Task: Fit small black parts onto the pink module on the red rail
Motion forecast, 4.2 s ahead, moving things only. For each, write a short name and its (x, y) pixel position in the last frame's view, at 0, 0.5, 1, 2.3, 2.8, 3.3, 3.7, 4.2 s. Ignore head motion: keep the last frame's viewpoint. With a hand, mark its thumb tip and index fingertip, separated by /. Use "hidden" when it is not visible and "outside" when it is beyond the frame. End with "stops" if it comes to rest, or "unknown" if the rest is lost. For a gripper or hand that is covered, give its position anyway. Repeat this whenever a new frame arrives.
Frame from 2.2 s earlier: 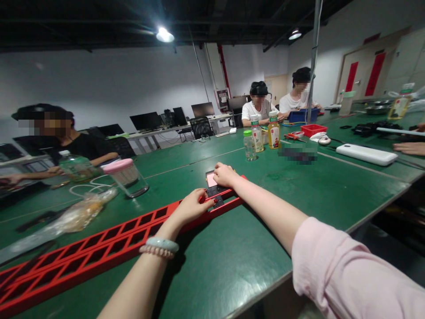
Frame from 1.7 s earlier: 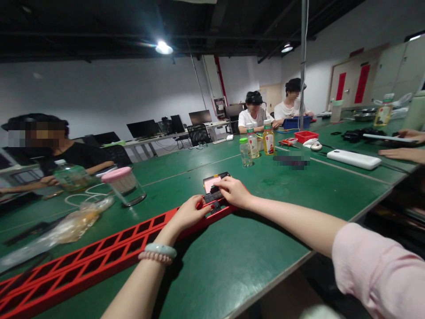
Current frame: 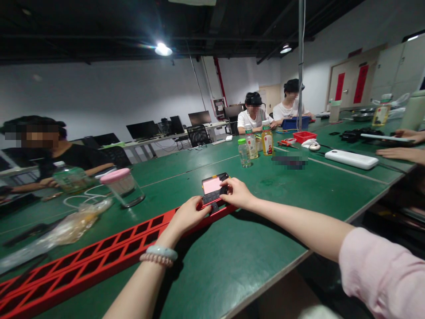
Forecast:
right hand: (222, 197)/(220, 187) (222, 207)/(216, 198) (218, 210)/(213, 201) (220, 210)/(220, 210) unknown

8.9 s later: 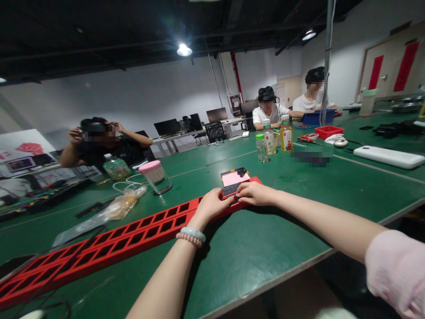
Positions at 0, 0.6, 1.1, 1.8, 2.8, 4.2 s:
right hand: (240, 201)/(237, 201) (242, 177)/(238, 172) (238, 184)/(235, 179) (241, 184)/(237, 181) (243, 202)/(236, 195) (241, 201)/(236, 196)

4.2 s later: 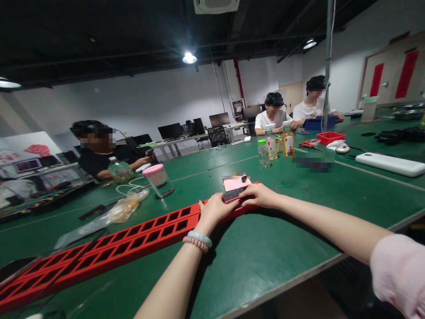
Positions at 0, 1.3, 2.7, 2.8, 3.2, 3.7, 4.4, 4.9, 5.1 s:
right hand: (243, 206)/(238, 201) (245, 204)/(242, 205) (240, 183)/(238, 177) (241, 183)/(237, 178) (239, 177)/(238, 173) (248, 187)/(244, 183) (248, 195)/(241, 188) (246, 200)/(240, 191) (246, 201)/(240, 193)

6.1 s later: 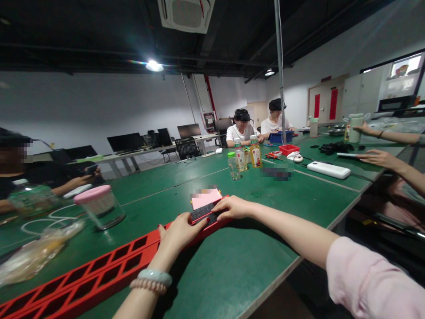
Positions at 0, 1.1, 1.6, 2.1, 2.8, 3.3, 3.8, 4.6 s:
left hand: (208, 218)/(197, 222) (207, 218)/(196, 223) (207, 219)/(196, 225) (201, 219)/(195, 224) (186, 220)/(189, 224) (188, 221)/(189, 223) (186, 222)/(189, 223) (191, 219)/(190, 222)
right hand: (218, 221)/(211, 216) (259, 241)/(202, 283) (227, 272)/(186, 317) (194, 216)/(203, 210) (192, 211)/(196, 205) (195, 204)/(200, 198) (195, 231)/(205, 211) (193, 213)/(193, 210)

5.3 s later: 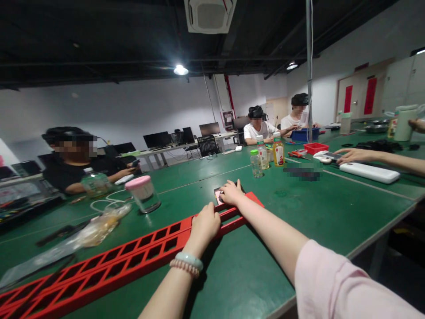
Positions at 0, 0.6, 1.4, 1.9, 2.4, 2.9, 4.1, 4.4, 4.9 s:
left hand: (215, 213)/(216, 213) (215, 213)/(216, 213) (215, 213)/(217, 214) (215, 213)/(217, 215) (222, 214)/(221, 212) (224, 216)/(221, 214) (213, 210)/(186, 198) (193, 207)/(168, 208) (192, 209)/(166, 209)
right hand: (222, 194)/(220, 193) (219, 200)/(221, 200) (219, 192)/(219, 190) (227, 185)/(224, 184) (230, 199)/(222, 186) (223, 210)/(219, 200) (219, 214)/(219, 208) stops

